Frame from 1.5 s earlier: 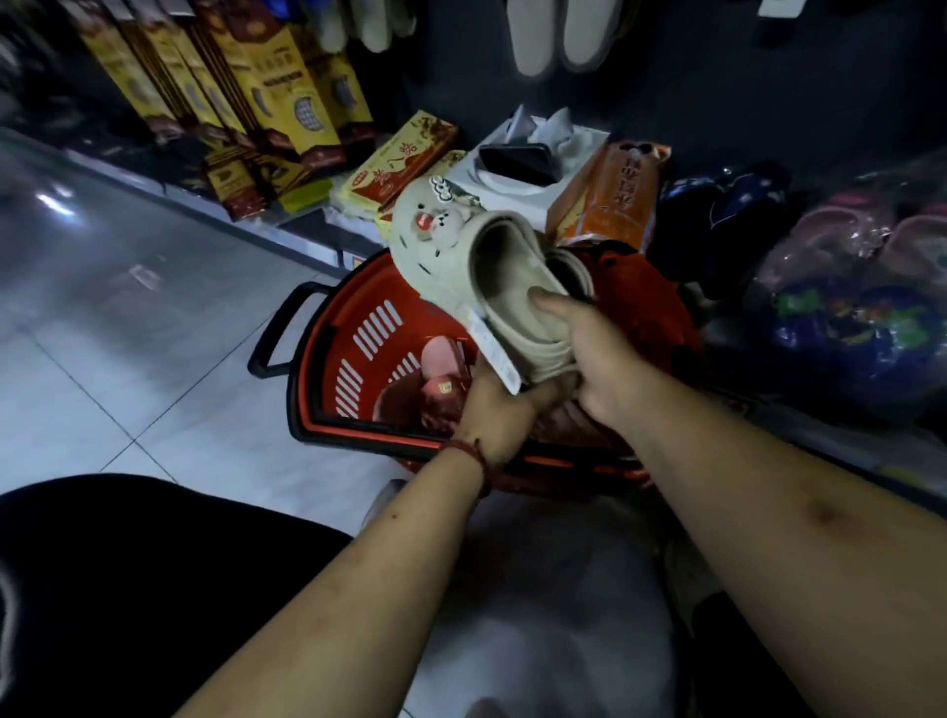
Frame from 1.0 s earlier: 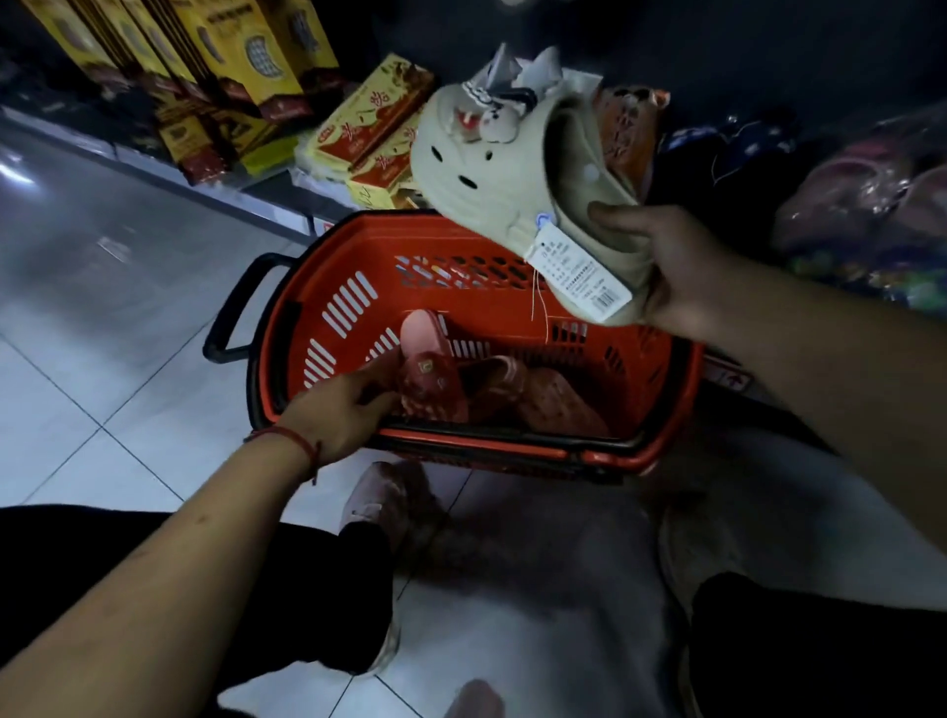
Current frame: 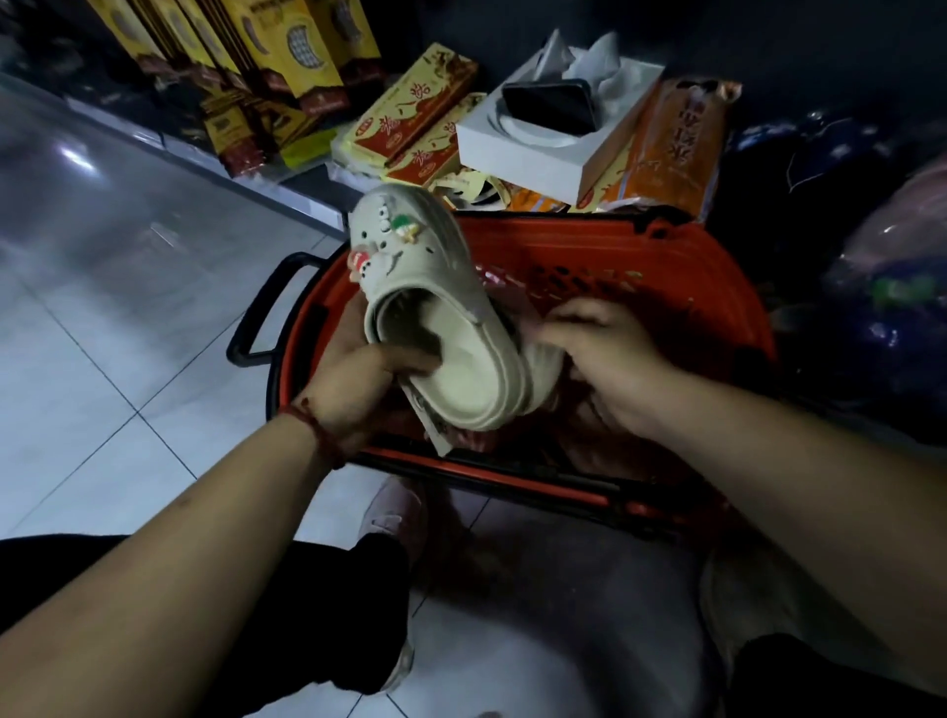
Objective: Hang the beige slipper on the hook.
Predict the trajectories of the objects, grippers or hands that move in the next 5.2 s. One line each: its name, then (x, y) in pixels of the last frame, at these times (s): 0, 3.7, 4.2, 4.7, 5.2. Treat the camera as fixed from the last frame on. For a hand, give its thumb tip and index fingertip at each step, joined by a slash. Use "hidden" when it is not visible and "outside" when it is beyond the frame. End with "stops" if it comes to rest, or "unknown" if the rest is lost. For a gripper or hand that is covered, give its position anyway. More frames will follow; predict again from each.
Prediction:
beige clog slipper with charms and paper tag: (432, 308) (391, 351) stops
beige clog slipper with charms: (533, 355) (482, 322) (480, 327) (483, 375) (483, 375)
white plastic shoe hanger: hidden hidden hidden (460, 361) (380, 160)
white plastic shoe hanger: hidden hidden hidden (527, 428) (465, 382)
right hand: (514, 311)/(528, 326) (543, 374)/(500, 324) (555, 374)/(519, 333) (535, 386)/(523, 352) (457, 259)/(460, 271)

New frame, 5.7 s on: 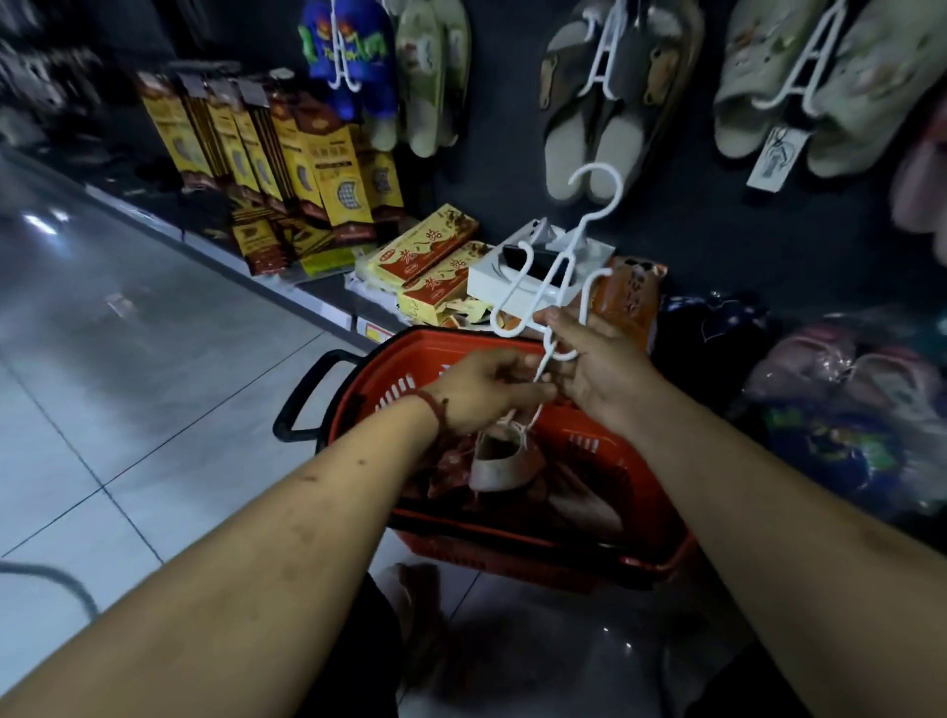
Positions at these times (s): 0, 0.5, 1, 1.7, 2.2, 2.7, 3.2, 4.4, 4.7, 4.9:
white plastic shoe hanger: (559, 274) (617, 273) (622, 288) hidden hidden (605, 489) stops
white plastic shoe hanger: (536, 388) (569, 399) (574, 373) (563, 358) (544, 332) (575, 321) (557, 310) (482, 280) (500, 333) (492, 335)
left hand: (550, 390)/(547, 380) (553, 368)/(557, 369) (546, 339)/(546, 332) (535, 324)/(535, 316) (501, 315)/(505, 324) (543, 341)/(544, 340) (509, 328)/(518, 321) (486, 320)/(500, 329) (483, 348)/(492, 364) (474, 352)/(483, 358)
right hand: (545, 312)/(535, 315) (600, 294)/(590, 308) (605, 333)/(600, 351) (597, 344)/(598, 348) (601, 348)/(615, 355) (560, 334)/(557, 330) (570, 305)/(569, 306) (505, 377)/(506, 331) (514, 351)/(519, 347) (505, 352)/(502, 358)

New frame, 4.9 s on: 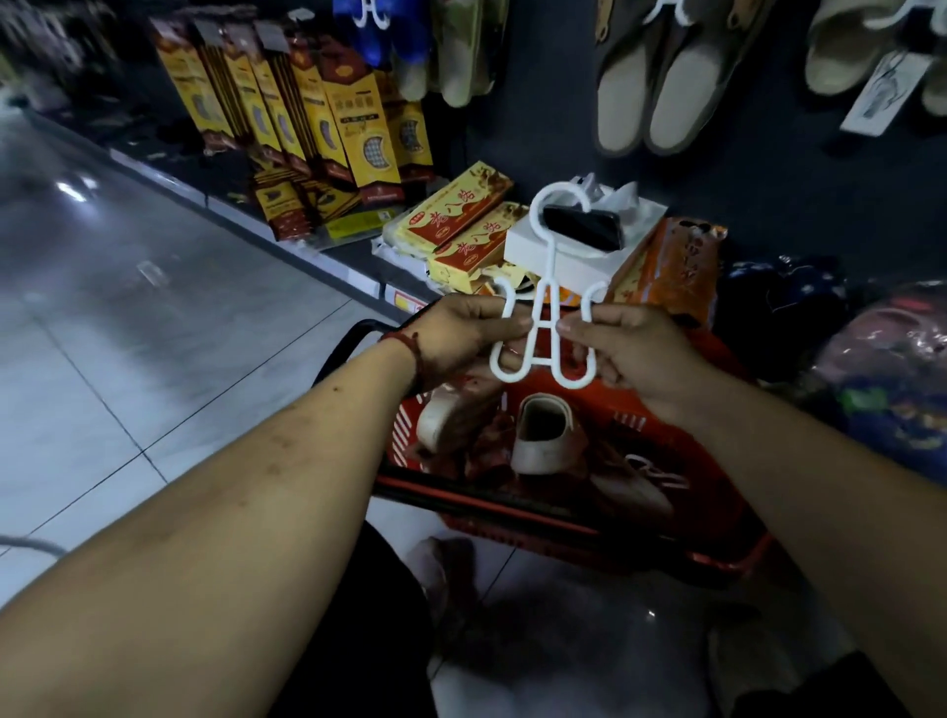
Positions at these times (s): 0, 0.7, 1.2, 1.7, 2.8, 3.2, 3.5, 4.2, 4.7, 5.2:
beige clog slipper with charms and paper tag: (456, 412) (467, 424) (495, 432) (518, 340) (589, 211) (551, 250) (534, 202) (541, 193) (536, 201) (476, 211)
white plastic shoe hanger: (546, 306) (547, 339) (570, 346) (619, 296) (653, 219) (619, 205) (624, 178) (632, 159) (603, 169) (557, 154)
left hand: (526, 325)/(534, 331) (458, 401)/(442, 376) (486, 396)/(476, 374) (486, 319)/(475, 293) (572, 304)/(573, 245) (544, 234)/(498, 226) (561, 233)/(514, 187) (580, 206)/(528, 153) (528, 68)/(467, 5) outside/(508, 32)
right hand: (562, 325)/(556, 333) (562, 345)/(562, 360) (581, 354)/(580, 364) (632, 311)/(629, 318) (691, 238)/(670, 258) (666, 205)/(651, 231) (662, 187)/(641, 195) (690, 158)/(665, 172) (667, 159)/(646, 173) (606, 301)/(607, 272)

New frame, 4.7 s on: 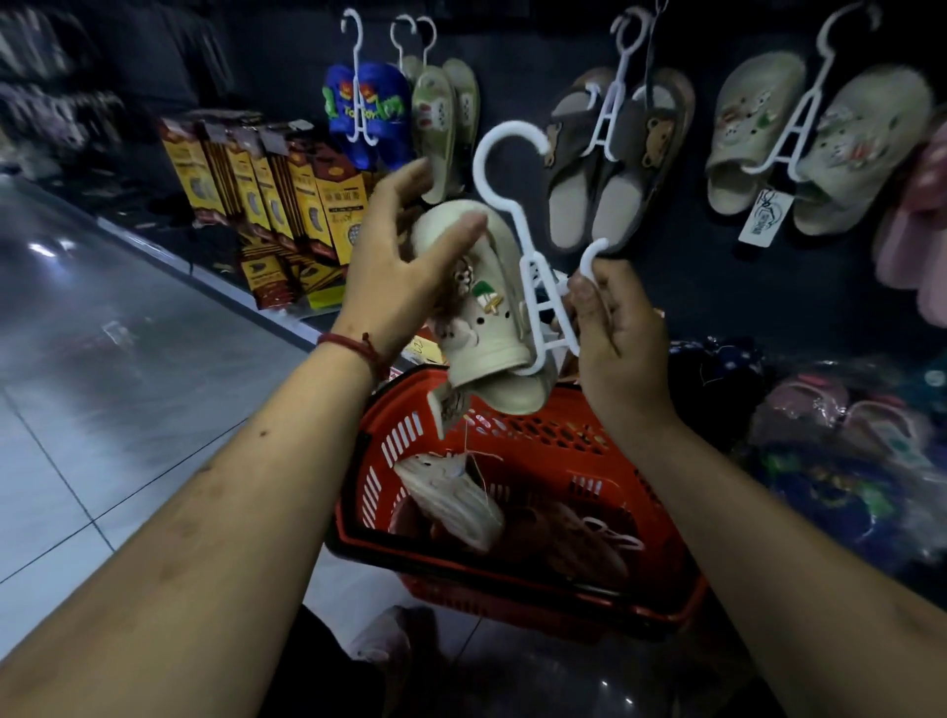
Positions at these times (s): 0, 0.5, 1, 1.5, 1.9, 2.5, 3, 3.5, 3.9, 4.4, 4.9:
beige clog slipper with charms and paper tag: (484, 311) (442, 310) (413, 309) (340, 342) (346, 392) (389, 423) (384, 418) (403, 425) (378, 391) (407, 399) (420, 396)
beige clog slipper with charms: (451, 499) (451, 499) (431, 495) (425, 475) (460, 408) (500, 353) (503, 355) (492, 351) (464, 352) (498, 372) (528, 364)
white plastic shoe hanger: (539, 281) (504, 269) (472, 269) (398, 306) (404, 358) (442, 386) (435, 401) (455, 403) (424, 363) (457, 381) (476, 377)
left hand: (480, 217)/(437, 169) (462, 172)/(467, 187) (423, 164)/(425, 176) (356, 218)/(363, 227) (374, 265)/(375, 290) (412, 273)/(412, 306) (414, 286)/(411, 315) (432, 289)/(423, 318) (400, 249)/(397, 276) (451, 268)/(444, 288) (479, 264)/(471, 284)
right hand: (582, 278)/(571, 285) (551, 376)/(552, 353) (468, 477)/(476, 470) (453, 471)/(456, 472) (492, 377)/(503, 381) (540, 369)/(552, 362) (553, 350)/(563, 353) (550, 341)/(553, 343) (518, 406)/(534, 389) (504, 409)/(552, 345) (532, 407)/(562, 347)

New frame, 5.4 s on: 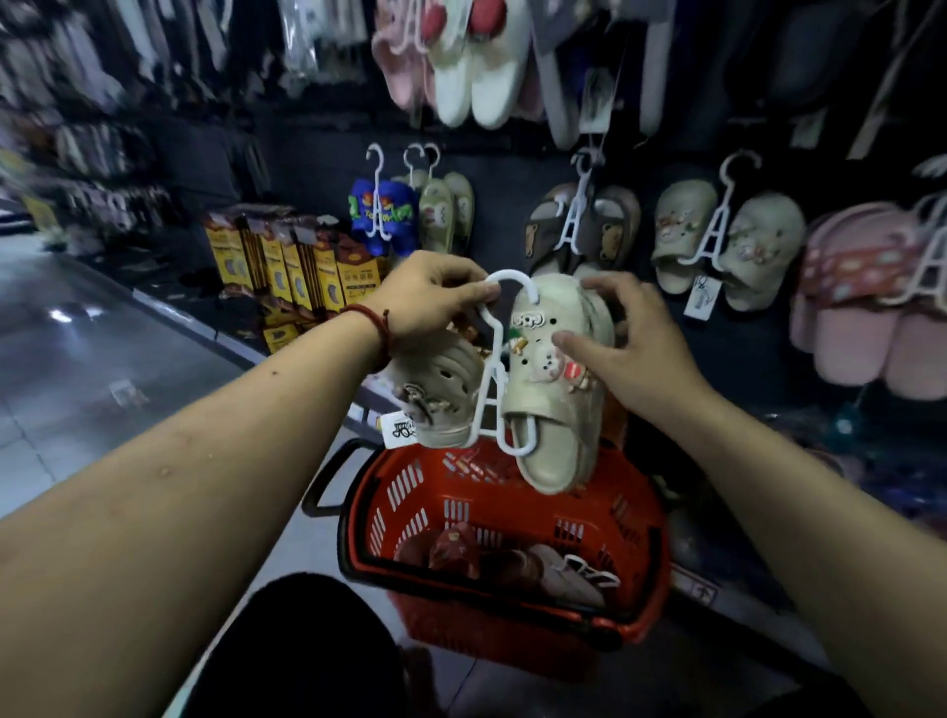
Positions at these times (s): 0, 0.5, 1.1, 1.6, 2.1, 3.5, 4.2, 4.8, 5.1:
beige clog slipper with charms and paper tag: (440, 388) (577, 299) (630, 268) (614, 272) (595, 286) (469, 379) (472, 399) (440, 360) (484, 399)
beige clog slipper with charms: (558, 380) (725, 344) (777, 334) (768, 346) (762, 354) (585, 470) (591, 461) (586, 481) (585, 490)
white plastic shoe hanger: (493, 382) (649, 308) (718, 273) (703, 291) (699, 290) (566, 422) (583, 420) (562, 446) (555, 455)
left hand: (494, 291)/(493, 305) (696, 154)/(673, 193) (635, 275)/(628, 205) (662, 172)/(623, 194) (667, 185)/(617, 211) (464, 332)/(449, 338) (445, 346)/(440, 371) (418, 323)/(402, 339) (494, 356)/(469, 341)
right hand: (554, 335)/(580, 283) (663, 189)/(674, 197) (783, 100)/(780, 154) (752, 115)/(752, 171) (755, 119)/(760, 175) (626, 354)/(623, 382) (616, 333)/(623, 365) (588, 363)/(600, 387) (565, 370)/(582, 395)

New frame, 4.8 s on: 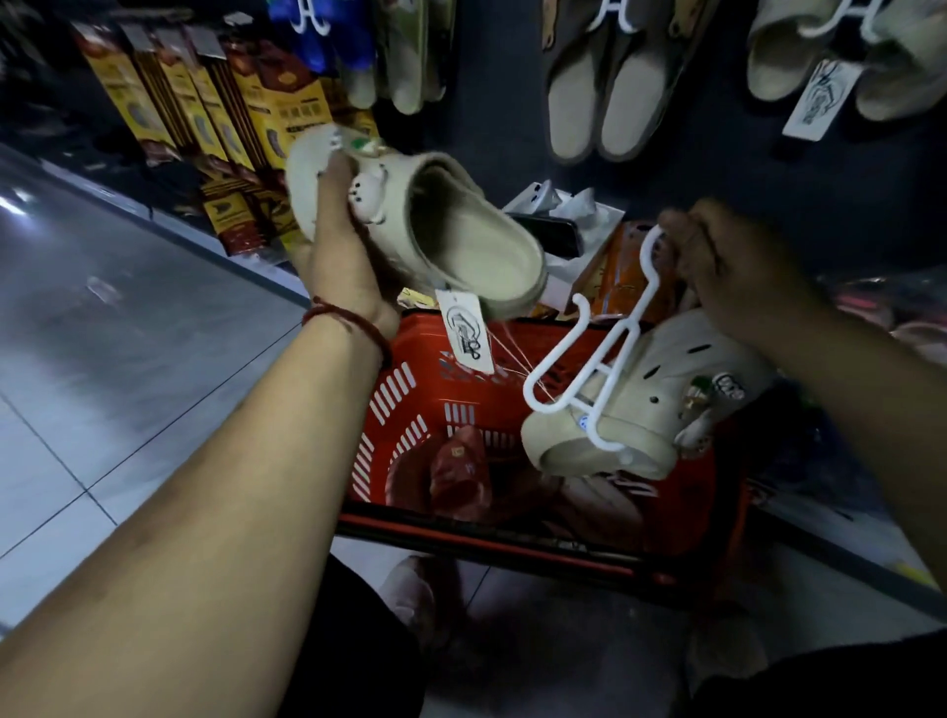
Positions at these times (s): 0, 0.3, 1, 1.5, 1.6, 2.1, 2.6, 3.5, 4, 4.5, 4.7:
beige clog slipper with charms and paper tag: (414, 222) (491, 284) (544, 369) (522, 409) (521, 403) (491, 382) (488, 382) (566, 222) outside (810, 37) (803, 43)
beige clog slipper with charms: (651, 403) (655, 421) (690, 409) (670, 428) (664, 426) (626, 348) (629, 374) (730, 228) outside outside outside
white plastic shoe hanger: (614, 351) (607, 369) (628, 363) (591, 397) (588, 395) (545, 346) (546, 357) (649, 209) outside (912, 26) (891, 37)
left hand: (362, 148)/(350, 191) (507, 208)/(461, 186) (586, 317)/(573, 265) (605, 305)/(605, 310) (594, 287)/(592, 312) (517, 233)/(511, 272) (536, 240)/(533, 277) (694, 10)/(675, 65) outside outside outside
right hand: (669, 213)/(681, 254) (629, 227)/(657, 269) (642, 218)/(671, 256) (571, 247)/(608, 277) (567, 251)/(608, 275) (655, 333)/(623, 277) (624, 355)/(616, 313) (754, 108)/(778, 47) outside (888, 33)/(893, 67) (888, 22)/(861, 74)

